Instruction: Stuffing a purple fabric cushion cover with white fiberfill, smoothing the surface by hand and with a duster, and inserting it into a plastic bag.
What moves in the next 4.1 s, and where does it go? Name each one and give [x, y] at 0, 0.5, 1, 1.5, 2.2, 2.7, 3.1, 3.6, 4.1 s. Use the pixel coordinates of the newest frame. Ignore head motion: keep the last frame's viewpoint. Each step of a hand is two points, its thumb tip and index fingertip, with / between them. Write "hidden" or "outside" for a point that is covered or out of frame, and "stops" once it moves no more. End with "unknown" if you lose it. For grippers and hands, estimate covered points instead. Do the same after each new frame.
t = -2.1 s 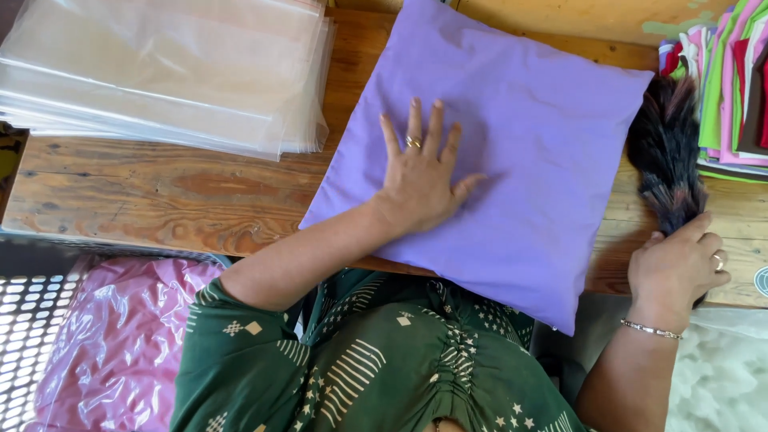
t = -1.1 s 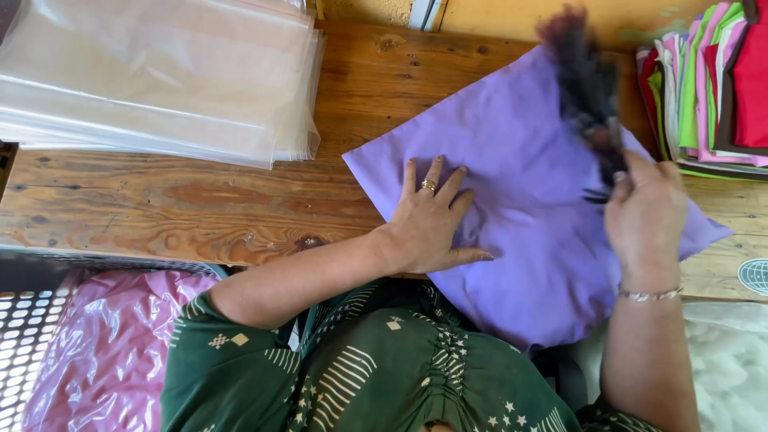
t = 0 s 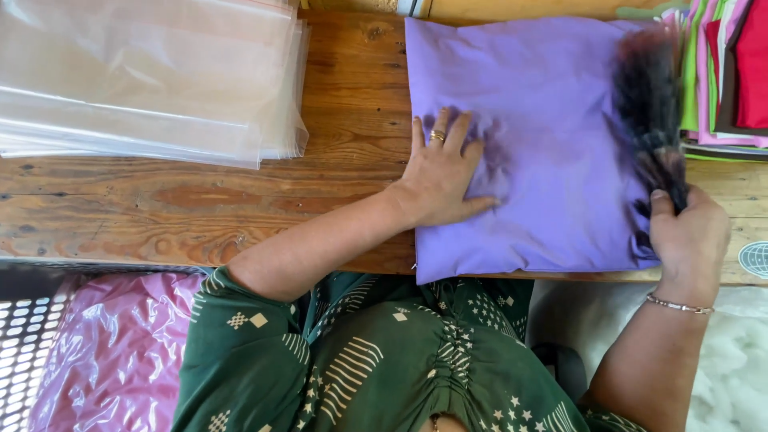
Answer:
purple cushion: [534, 146] [444, 162] [436, 154] [440, 159] [489, 153] [483, 151] [483, 155] [483, 151] [480, 166]
dark feather duster: [652, 126] [543, 120] [594, 97] [638, 118] [654, 167] stops
left hand: [497, 203]/[476, 145] [489, 235]/[488, 173] [496, 234]/[500, 174] [477, 224]/[478, 182] [440, 165]/[421, 121] [395, 117]/[378, 79] [445, 133]/[410, 76] [426, 151]/[390, 100] [372, 123]/[382, 98]
right hand: [661, 193]/[669, 198] [584, 216]/[586, 181] [624, 168]/[628, 133] [654, 192]/[664, 167] [600, 159]/[611, 137] [574, 212]/[594, 190] [544, 198]/[584, 155] [560, 188]/[604, 167] [590, 203]/[594, 185]

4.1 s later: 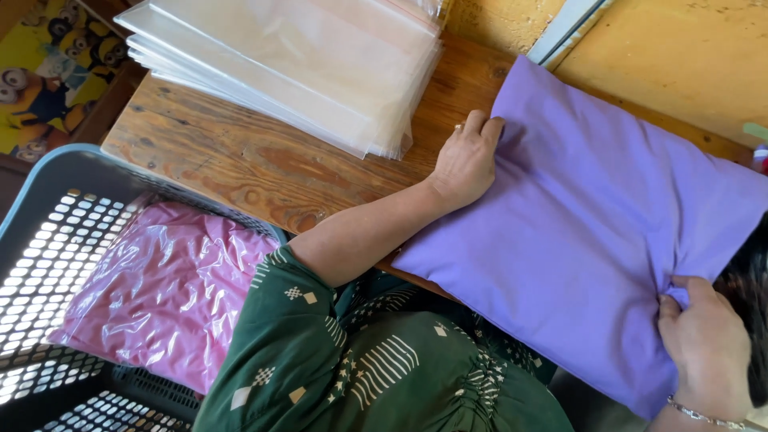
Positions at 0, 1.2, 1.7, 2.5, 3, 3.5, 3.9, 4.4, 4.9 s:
purple cushion: [586, 228] [585, 219] [629, 250] [594, 274] stops
clear plastic bag: [300, 54] [300, 54] [300, 54] [300, 54] [303, 67] [374, 96] [460, 105] [521, 105] [632, 122]
left hand: [478, 152]/[497, 132] [534, 192]/[517, 139] [573, 231]/[583, 177] [376, 92]/[356, 133] [348, 98]/[347, 112] [436, 198]/[413, 214] [447, 183]/[441, 172] [518, 262]/[484, 138] [543, 136]/[552, 93]
right hand: [668, 299]/[675, 282] [659, 238]/[736, 232] unknown

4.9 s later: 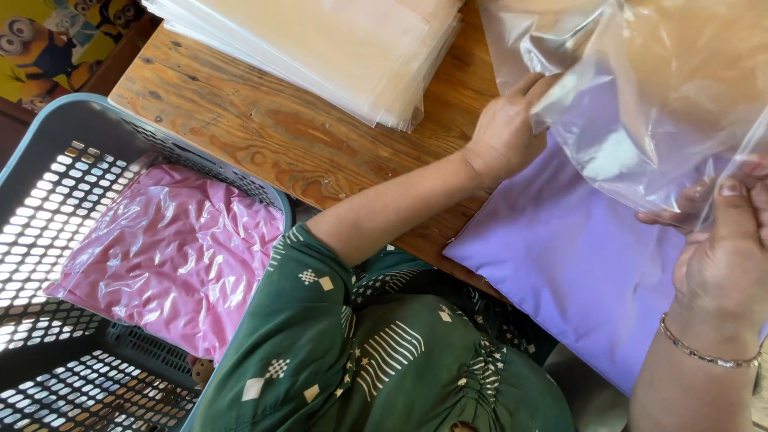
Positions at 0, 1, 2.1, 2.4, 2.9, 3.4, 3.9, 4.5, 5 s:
purple cushion: [612, 240] [612, 240] [662, 220] [652, 218] [642, 219] [663, 243] [750, 214] [645, 221] [632, 191]
clear plastic bag: [642, 96] [547, 137] [540, 135] [538, 130] [489, 113] [531, 105] [507, 129] [523, 109] [539, 85]
left hand: [551, 112]/[564, 66] [582, 189]/[588, 177] [592, 201]/[564, 186] [584, 200]/[560, 187] [554, 171]/[548, 168] [546, 138]/[579, 118] [558, 197]/[556, 178] [567, 139]/[579, 136] [611, 184]/[608, 184]
right hand: [731, 183]/[728, 169] [615, 256]/[616, 249] [664, 177]/[715, 122] [664, 178]/[699, 158] [530, 316]/[591, 281] [605, 275]/[628, 235] [761, 304]/outside [634, 269]/[612, 234] [578, 207]/[579, 204]

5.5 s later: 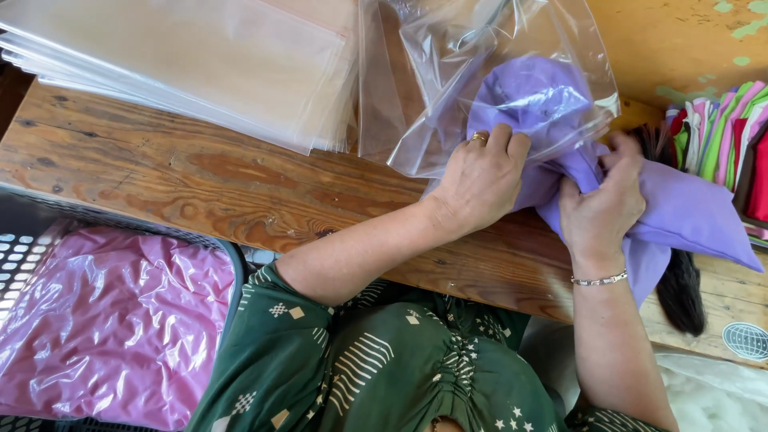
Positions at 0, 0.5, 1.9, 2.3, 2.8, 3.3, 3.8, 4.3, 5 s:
purple cushion: [582, 168] [575, 174] [553, 165] [583, 169] [533, 187] [524, 171] [548, 167] [590, 156] [565, 198]
clear plastic bag: [492, 90] [484, 125] [480, 121] [511, 90] [472, 114] [481, 114] [515, 112] [548, 93] [518, 99]
left hand: [502, 167]/[512, 156] [572, 230]/[572, 205] [569, 217]/[572, 140] [490, 186]/[504, 181] [550, 191]/[549, 155] [561, 214]/[584, 187] [587, 245]/[596, 181] [561, 171]/[578, 156] [513, 187]/[526, 189]
right hand: [575, 179]/[621, 137] [594, 197]/[597, 168] [617, 196]/[617, 194] [639, 208]/[641, 220] [589, 225]/[585, 221] [583, 212]/[573, 203] [642, 185]/[640, 194] [660, 194]/[669, 186] [565, 239]/[616, 224]

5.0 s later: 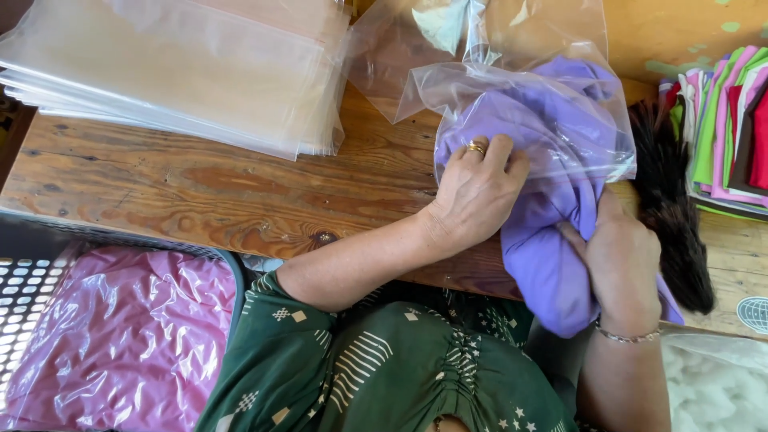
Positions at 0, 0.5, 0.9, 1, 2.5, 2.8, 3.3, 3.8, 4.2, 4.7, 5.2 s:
purple cushion: [552, 180] [533, 179] [540, 193] [538, 193] [538, 163] [529, 166] [543, 163] [529, 126] [537, 128] [514, 123] [562, 165]
clear plastic bag: [492, 84] [450, 128] [441, 154] [438, 150] [512, 119] [514, 130] [514, 138] [512, 120] [508, 133] [529, 149] [569, 189]
left hand: [495, 172]/[508, 174] [537, 262]/[569, 193] [573, 194]/[579, 142] [568, 203]/[576, 134] [568, 234]/[585, 166] [557, 226]/[570, 171] [566, 228]/[567, 168] [576, 238]/[606, 205] [585, 251]/[617, 216] [602, 290]/[637, 262] [591, 240]/[604, 163]
right hand: [558, 221]/[609, 202] [587, 208]/[607, 180] [599, 214]/[591, 205] [607, 217]/[594, 192] [541, 190]/[548, 168] [561, 200]/[589, 181] [522, 284]/[643, 244] [573, 222]/[592, 215] [618, 229]/[644, 211] [626, 252]/[665, 226] [606, 219]/[617, 190]

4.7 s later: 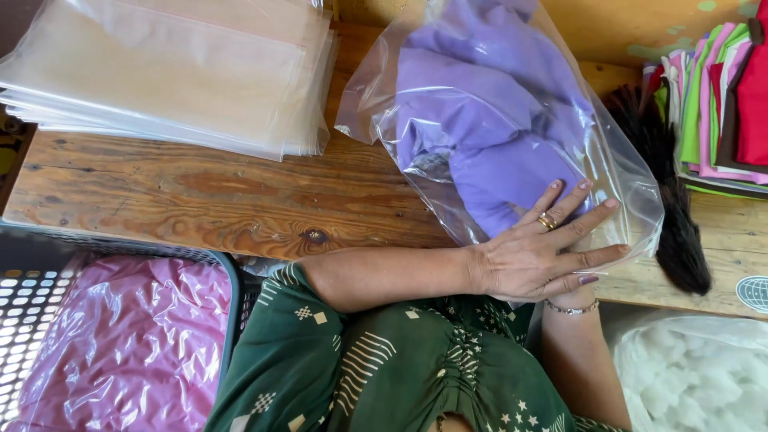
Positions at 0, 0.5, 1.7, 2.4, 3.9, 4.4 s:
purple cushion: [494, 114] [545, 152] [502, 136] [500, 152] [466, 112] [447, 125]
clear plastic bag: [510, 138] [551, 175] [525, 164] [522, 161] [506, 142] [499, 142]
left hand: [590, 274]/[624, 244] [577, 225]/[583, 146] [564, 233]/[581, 164] [540, 194]/[546, 128] [551, 211]/[555, 133] [545, 176]/[532, 131]
right hand: [613, 234]/[651, 207] [593, 204]/[604, 174] [558, 249]/[568, 222] [537, 239]/[585, 211] [554, 205]/[562, 171] [577, 247]/[577, 205]

